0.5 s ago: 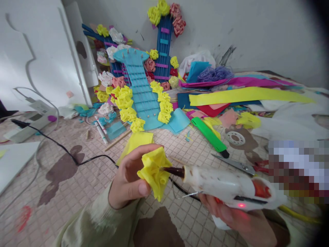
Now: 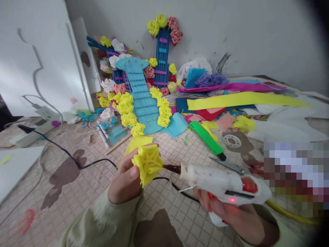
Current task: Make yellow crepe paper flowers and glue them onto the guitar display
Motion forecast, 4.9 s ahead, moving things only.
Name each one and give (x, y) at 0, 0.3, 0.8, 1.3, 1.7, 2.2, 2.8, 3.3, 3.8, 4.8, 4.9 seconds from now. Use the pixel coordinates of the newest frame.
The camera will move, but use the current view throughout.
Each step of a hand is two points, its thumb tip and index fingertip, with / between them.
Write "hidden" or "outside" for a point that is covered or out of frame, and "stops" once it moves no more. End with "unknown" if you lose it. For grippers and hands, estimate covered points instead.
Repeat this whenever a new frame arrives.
white hot glue gun: hidden (234, 164) (227, 170) (220, 177) (218, 177) (218, 177) (219, 181) (218, 178) (223, 165) (238, 156) (238, 156)
yellow crepe paper flower: (148, 164) (143, 150) (156, 150) (156, 156) (157, 160) (156, 161) (154, 161) (151, 159) (142, 139) (152, 125) (153, 127)
left hand: (134, 171)/(153, 149) (139, 148)/(143, 140) (151, 156)/(150, 138) (150, 161)/(152, 145) (152, 168)/(156, 146) (149, 167)/(155, 145) (147, 166)/(153, 143) (144, 166)/(151, 143) (145, 142)/(144, 131) (158, 125)/(149, 121) (157, 125)/(148, 120)

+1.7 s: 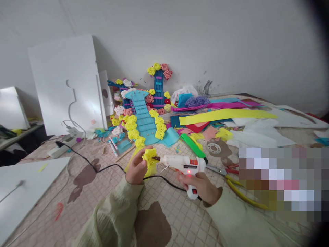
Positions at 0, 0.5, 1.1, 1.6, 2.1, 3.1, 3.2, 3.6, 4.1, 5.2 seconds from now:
white hot glue gun: (186, 166) (186, 166) (186, 168) (186, 167) (190, 159) (198, 153) stops
yellow crepe paper flower: (150, 157) (150, 159) (148, 159) (147, 157) (142, 145) (150, 138) stops
left hand: (146, 161)/(150, 149) (145, 161)/(150, 149) (143, 160)/(149, 148) (141, 160)/(148, 148) (143, 147)/(143, 141) (155, 138)/(148, 135) (154, 137)/(147, 134) (152, 136)/(148, 134) (152, 136)/(146, 133) (147, 133)/(147, 130)
right hand: (177, 176)/(183, 183) (178, 176)/(188, 188) (177, 178)/(188, 190) (178, 179)/(189, 189) (182, 166)/(185, 176) (189, 157)/(187, 167) stops

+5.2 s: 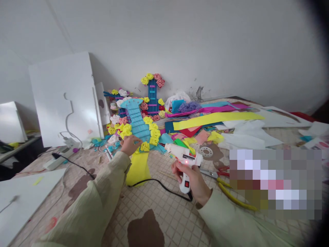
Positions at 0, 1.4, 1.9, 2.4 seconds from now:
white hot glue gun: (185, 158) (183, 162) (171, 208) (152, 214)
right hand: (176, 163)/(175, 173) (175, 167)/(173, 175) (171, 215)/(152, 214) outside/(138, 212)

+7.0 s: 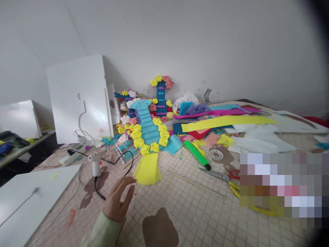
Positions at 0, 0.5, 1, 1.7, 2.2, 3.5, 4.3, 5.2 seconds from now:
left hand: (132, 188)/(136, 182) (154, 181)/(153, 166) (155, 179)/(150, 164) (139, 163)/(140, 160) (139, 166)/(139, 162) (177, 171)/(176, 165) (171, 168)/(171, 164) (172, 175)/(170, 166)

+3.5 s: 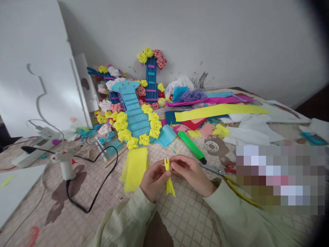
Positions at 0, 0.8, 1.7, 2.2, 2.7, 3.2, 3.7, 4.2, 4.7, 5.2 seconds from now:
thin wooden stick: hidden hidden hidden (176, 169) (180, 167) (176, 167) (176, 169) (167, 171) hidden hidden
left hand: (172, 172)/(170, 162) (165, 168)/(164, 163) (166, 177)/(165, 168) (170, 178)/(165, 177) (173, 178)/(169, 174) (172, 175)/(168, 170) (167, 172)/(167, 168) (168, 173)/(168, 170) (167, 171)/(169, 171) (170, 175)/(173, 172)
right hand: (171, 165)/(168, 163) (171, 170)/(173, 165) (177, 166)/(175, 168) (171, 178)/(172, 177) (172, 171)/(173, 169) (172, 171)/(172, 171) (174, 169)/(172, 172) (174, 171)/(166, 169) (176, 171)/(166, 173) (171, 171)/(169, 167)

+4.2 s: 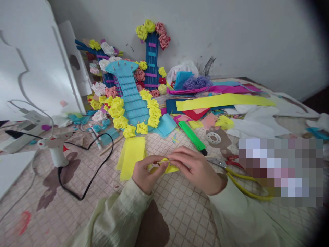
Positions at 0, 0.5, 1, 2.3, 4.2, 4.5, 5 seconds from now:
white hot glue gun: (56, 148) (56, 148) (56, 148) (56, 148) (56, 148) (44, 151) (113, 207)
small folded yellow crepe paper piece: (167, 165) (166, 166) (166, 168) (166, 165) (162, 163) (161, 163) (160, 165)
thin wooden stick: (166, 161) hidden hidden (172, 155) hidden hidden hidden
left hand: (167, 164)/(167, 161) (166, 162)/(167, 161) (168, 166)/(172, 162) (165, 164)/(166, 152) (64, 162)/(42, 173) (65, 148)/(59, 150) (106, 211)/(111, 194)
right hand: (174, 161)/(165, 159) (176, 162)/(165, 163) (171, 162)/(168, 157) (173, 161)/(167, 154) (174, 160)/(171, 162) stops

